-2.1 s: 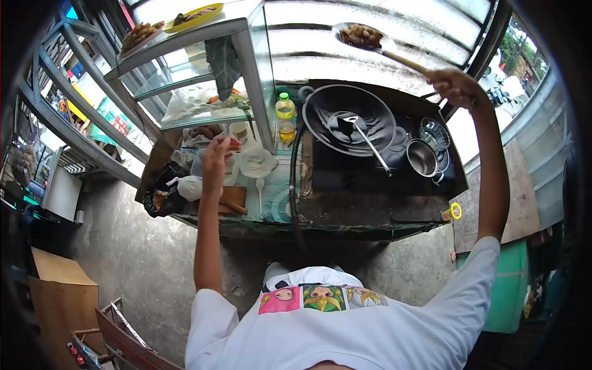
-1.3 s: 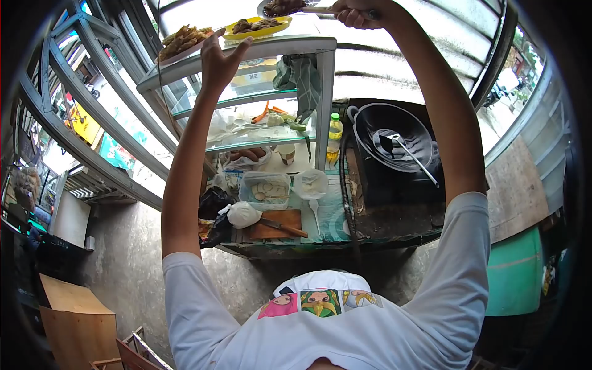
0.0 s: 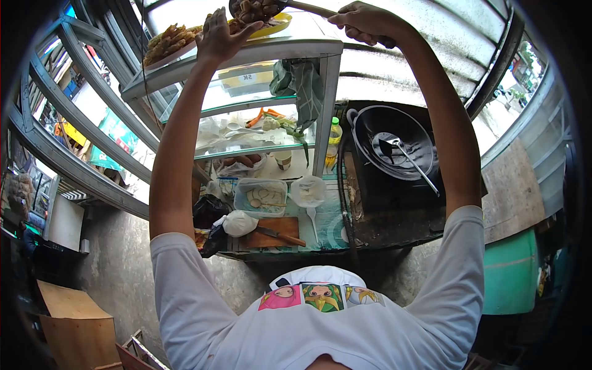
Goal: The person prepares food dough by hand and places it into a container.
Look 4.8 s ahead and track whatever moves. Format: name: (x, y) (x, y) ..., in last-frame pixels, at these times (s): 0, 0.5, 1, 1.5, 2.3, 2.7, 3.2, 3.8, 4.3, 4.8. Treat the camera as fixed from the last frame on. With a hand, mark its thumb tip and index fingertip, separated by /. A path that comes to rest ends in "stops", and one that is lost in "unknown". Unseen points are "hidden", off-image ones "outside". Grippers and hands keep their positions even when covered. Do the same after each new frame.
metal skimmer with wooden handle: (287, 4) (297, 3) (286, 1) (283, 2) (283, 0) outside outside (465, 88) (473, 159) (465, 158)
left hand: (258, 30)/(220, 8) (259, 32)/(223, 9) (261, 34)/(222, 10) (261, 32)/(217, 12) (260, 34)/(218, 14) (260, 34)/(218, 13) (246, 34)/(223, 19) (275, 144)/(269, 133) (365, 205)/(361, 199) (390, 223)/(386, 218)
right hand: (332, 20)/(348, 32) (329, 19)/(340, 33) (323, 31)/(331, 30) (328, 47)/(334, 40) (335, 49)/(339, 41) (342, 43)/(346, 39) (397, 50)/(394, 58) (469, 136)/(464, 142) (480, 173)/(479, 179) (476, 175)/(469, 179)

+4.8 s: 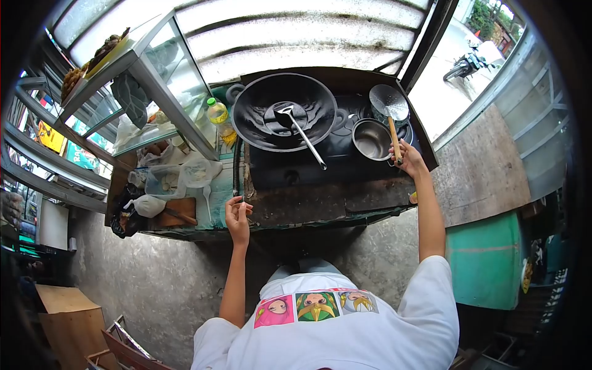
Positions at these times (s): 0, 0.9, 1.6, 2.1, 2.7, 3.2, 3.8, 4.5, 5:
kitchen knife with wooden handle: (179, 216) (179, 216) (179, 216) (179, 216) (179, 216) (178, 212) (171, 206) (161, 206) (159, 207)
small plastic bag of white flour: (148, 205) (148, 205) (148, 205) (148, 205) (148, 205) (145, 205) (166, 204) stops
left hand: (243, 202)/(241, 197) (245, 220)/(244, 217) (239, 223)/(238, 220) (192, 230)/(194, 229) (130, 203)/(124, 201) (134, 204)/(132, 202) (148, 201)/(151, 201) (148, 202)/(149, 204) (147, 199)/(149, 200)
right hand: (402, 139)/(393, 145) (393, 159)/(387, 161) (378, 176)/(372, 180) (267, 234)/(266, 239) (193, 225)/(194, 217) (190, 222)/(186, 213) (172, 224)/(177, 228) (156, 220)/(162, 222) (154, 221)/(159, 225)

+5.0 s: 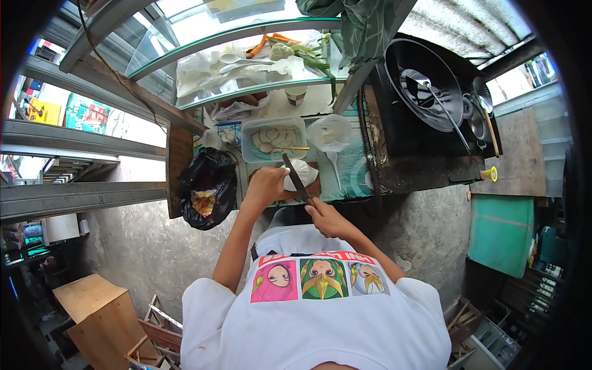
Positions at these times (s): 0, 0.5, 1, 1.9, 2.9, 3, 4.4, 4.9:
kitchen knife with wooden handle: (299, 183) (300, 185) (298, 178) (295, 172) (292, 184) (293, 185) (285, 174) (284, 184)
left hand: (286, 175)/(285, 175) (287, 177)/(288, 176) (290, 175)/(290, 174) (291, 173)/(287, 174) (274, 180)/(275, 192) (274, 180)/(274, 191) (281, 175)/(276, 180) (277, 174)/(273, 180)
right hand: (308, 206)/(309, 210) (307, 208)/(309, 212) (305, 200)/(307, 205) (302, 188)/(306, 195) (305, 197)/(308, 200) (305, 197)/(307, 200) (290, 186)/(290, 196) (290, 191)/(293, 201)

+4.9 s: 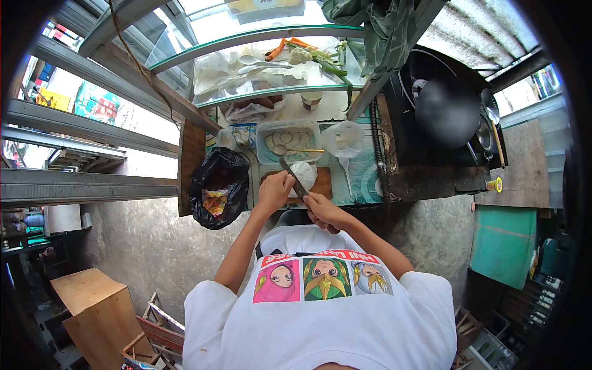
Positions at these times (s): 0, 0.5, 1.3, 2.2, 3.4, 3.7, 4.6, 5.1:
kitchen knife with wooden handle: (299, 187) (294, 178) (291, 185) (281, 183) (302, 192) (298, 188) (289, 181) (341, 165)
small plastic bag of white flour: (302, 176) (303, 176) (295, 178) (295, 177) (299, 176) (297, 176) (296, 174) (287, 176)
left hand: (293, 177)/(288, 183) (296, 178)/(289, 184) (275, 176)/(273, 189) (281, 173)/(275, 179) (283, 167)/(276, 175) (280, 167)/(273, 176) (278, 167)/(273, 177) (262, 168)/(259, 182)
right hand: (305, 194)/(307, 204) (301, 191)/(304, 201) (300, 195)/(303, 205) (288, 191)/(289, 201) (295, 193)/(300, 202) (292, 190)/(297, 199) (289, 190)/(293, 199) (347, 179)/(352, 184)

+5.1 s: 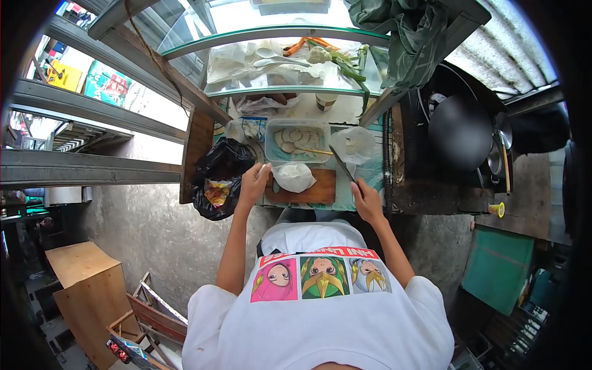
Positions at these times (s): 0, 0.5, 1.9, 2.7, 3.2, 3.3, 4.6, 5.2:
kitchen knife with wooden handle: (348, 173) (356, 188) (371, 188) stops
small plastic bag of white flour: (293, 177) (293, 177) (378, 173) (373, 168) (371, 157) (371, 157) (369, 155) (371, 151)
left hand: (268, 166)/(264, 179) (265, 180)/(261, 161) (353, 163)/(350, 146) (365, 151)/(357, 162) (344, 153)/(349, 164) (344, 161)/(348, 171) (353, 177)/(348, 175) (366, 164)/(368, 140)
right hand: (353, 186)/(357, 192) (357, 192)/(363, 186) (379, 198)/(375, 171) (377, 168)/(368, 168) (374, 151)/(368, 163) (375, 151)/(368, 162) (374, 144)/(360, 156) (380, 135)/(370, 155)

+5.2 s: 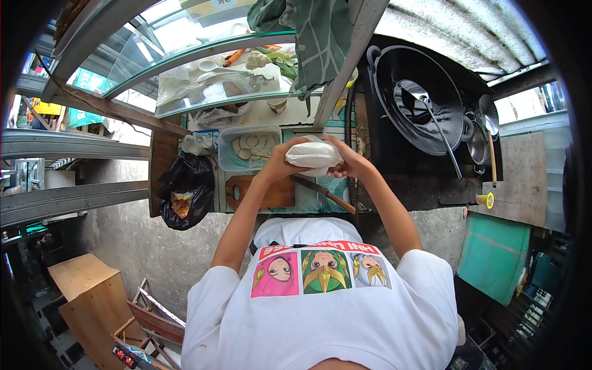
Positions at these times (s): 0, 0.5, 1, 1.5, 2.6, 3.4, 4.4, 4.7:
small plastic bag of white flour: (313, 155) (309, 153) (306, 152) (308, 153) (309, 155) (314, 155) (316, 157) (346, 155)
left hand: (311, 169)/(311, 143) (310, 166)/(308, 140) (312, 165)/(312, 142) (298, 157)/(295, 145) (297, 151)/(291, 138) (293, 150)/(290, 145) (315, 167)/(318, 158) (299, 171)/(294, 167)
right hand: (326, 136)/(320, 157) (324, 161)/(322, 143) (324, 152)/(323, 146) (328, 149)/(329, 146) (330, 148)/(329, 144) (349, 151)/(353, 147) (315, 154)/(317, 141) (333, 146)/(329, 136)

